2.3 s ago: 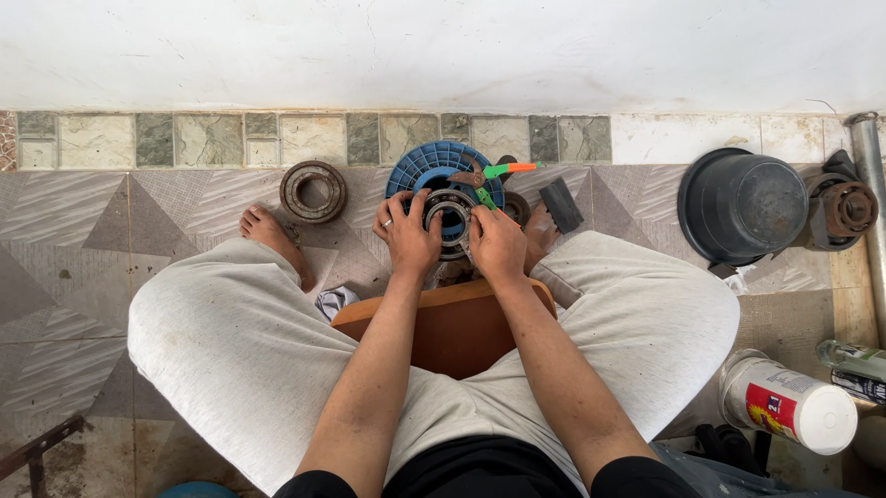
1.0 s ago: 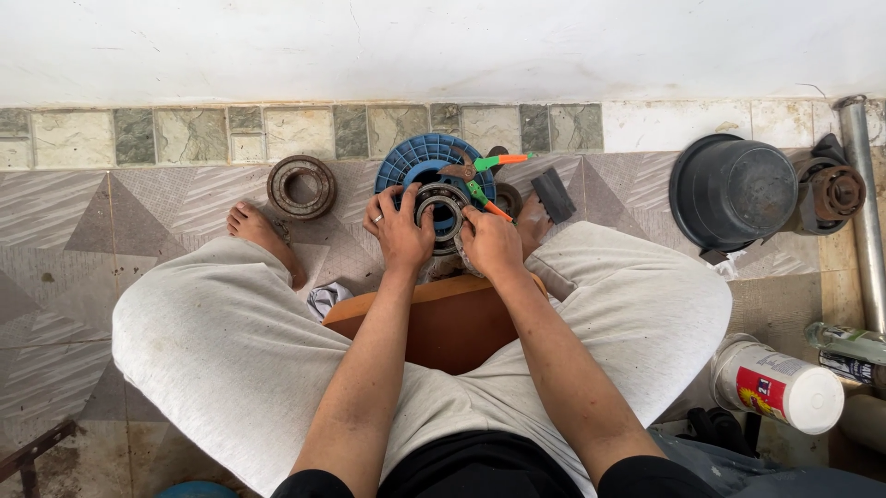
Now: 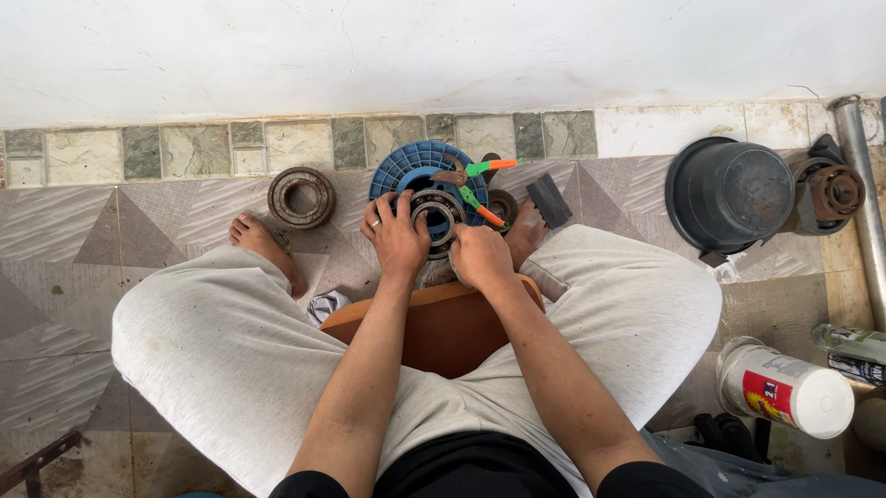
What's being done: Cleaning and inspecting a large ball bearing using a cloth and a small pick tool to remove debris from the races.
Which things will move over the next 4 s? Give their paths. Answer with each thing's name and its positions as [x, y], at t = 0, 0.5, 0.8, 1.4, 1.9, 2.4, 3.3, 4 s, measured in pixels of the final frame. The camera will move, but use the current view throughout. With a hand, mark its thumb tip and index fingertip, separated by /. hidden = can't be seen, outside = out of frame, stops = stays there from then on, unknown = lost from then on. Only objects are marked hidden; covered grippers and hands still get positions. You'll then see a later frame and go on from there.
stained white cloth rag: [474, 253] [479, 247] [461, 249] [472, 264] [467, 264] [461, 265] [461, 272] [485, 254]
right hand: [456, 244]/[456, 241] [477, 214]/[477, 202] [461, 225]/[460, 219] [469, 234]/[457, 230] [460, 244]/[450, 243] [452, 241]/[455, 235] [452, 244]/[446, 240] [440, 253]/[442, 255]

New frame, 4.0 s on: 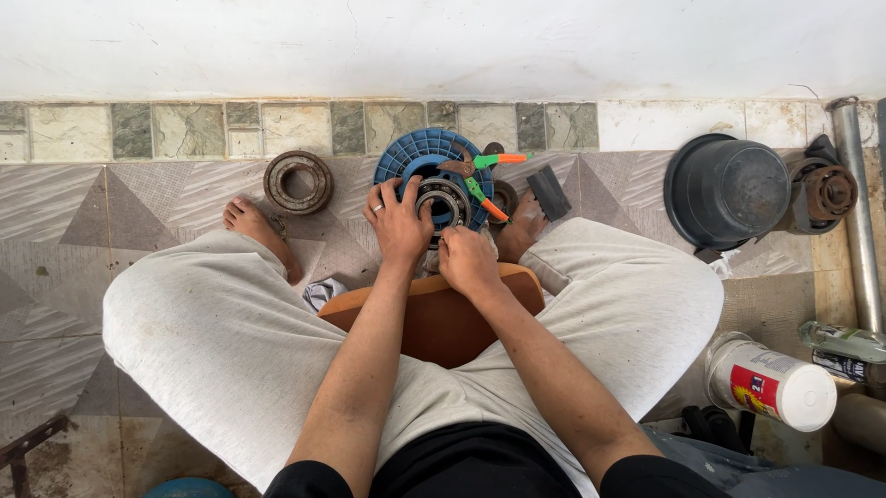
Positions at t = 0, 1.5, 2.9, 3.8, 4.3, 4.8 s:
stained white cloth rag: [487, 245] [492, 217] [513, 228] stops
left hand: [430, 203]/[417, 182] [506, 190]/[482, 173] [461, 191]/[458, 209] [428, 207]/[415, 186] stops
right hand: [442, 243]/[444, 245] [510, 192]/[508, 174] [516, 200]/[536, 168] [463, 250]/[456, 244] [454, 245]/[458, 242] [457, 236]/[462, 237]

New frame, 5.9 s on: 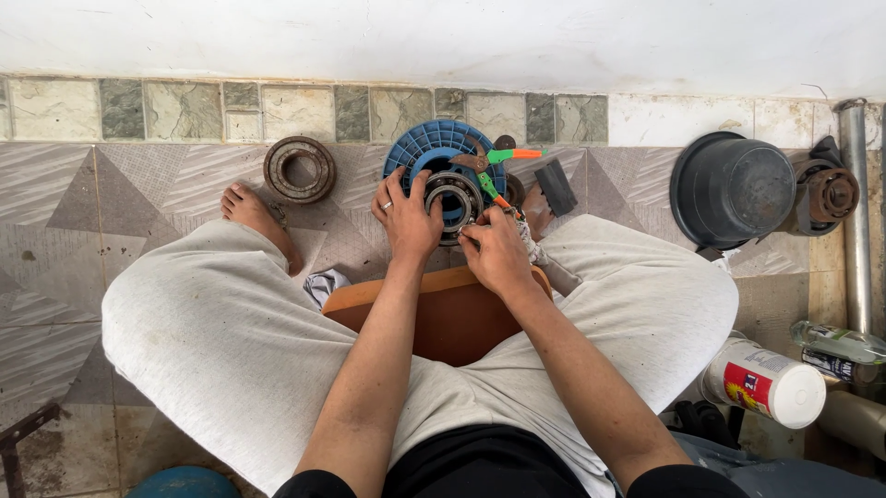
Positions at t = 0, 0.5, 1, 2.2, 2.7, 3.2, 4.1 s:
stained white cloth rag: [525, 239] [474, 259] [471, 263] [497, 244] [489, 252] [520, 247] [478, 247]
right hand: [463, 240]/[463, 237] [463, 230]/[480, 225] [462, 234]/[468, 225] [499, 209]/[495, 205] [478, 221]/[477, 217] [459, 245]/[462, 247] [473, 203]/[473, 198]

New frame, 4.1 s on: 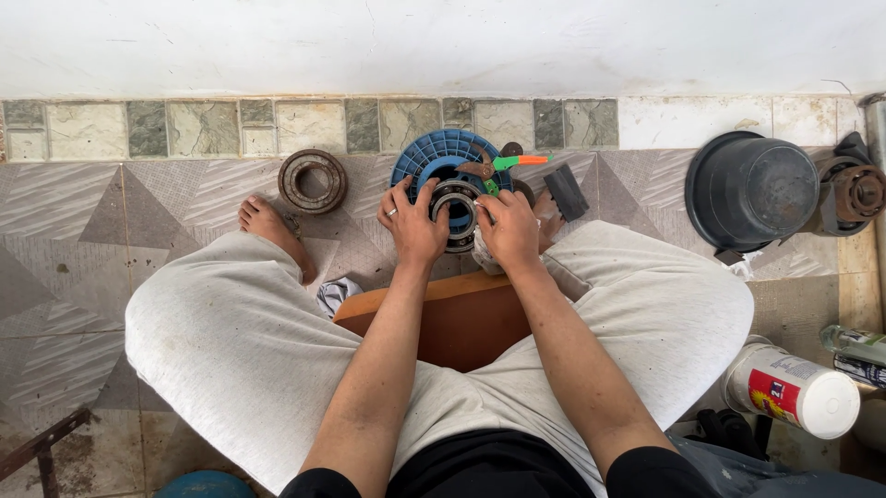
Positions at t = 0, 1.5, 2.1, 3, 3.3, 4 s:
right hand: [479, 209]/[479, 204] [487, 221]/[489, 218] [476, 200]/[480, 200] [467, 191]/[477, 187] [477, 202]/[488, 201] [462, 188]/[471, 175]

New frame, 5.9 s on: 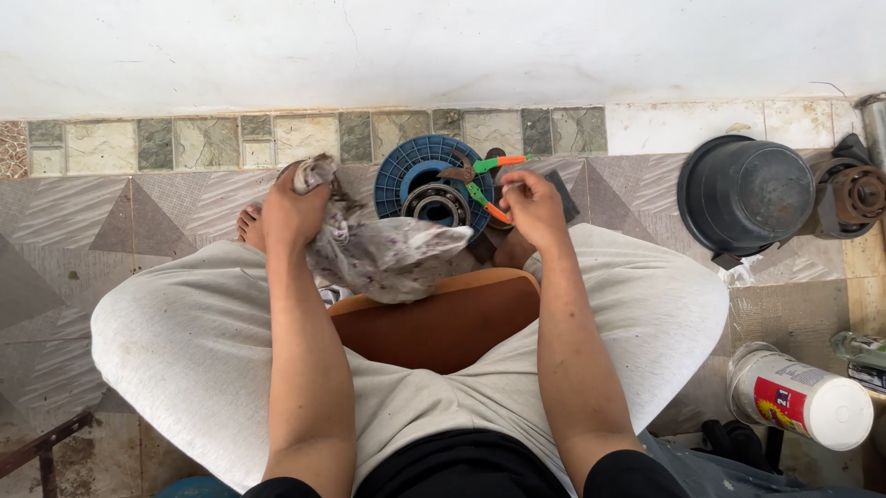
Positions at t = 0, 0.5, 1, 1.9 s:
stained white cloth rag: [377, 249] [401, 212] stops
green and orange handled snips: [475, 174] [475, 174] [475, 174] [515, 159]
left hand: [327, 192]/[319, 175] [417, 211]/[396, 189] stops
right hand: [509, 192]/[499, 183] [473, 254]/[464, 224] [482, 219]/[478, 203] [556, 167]/[556, 152]

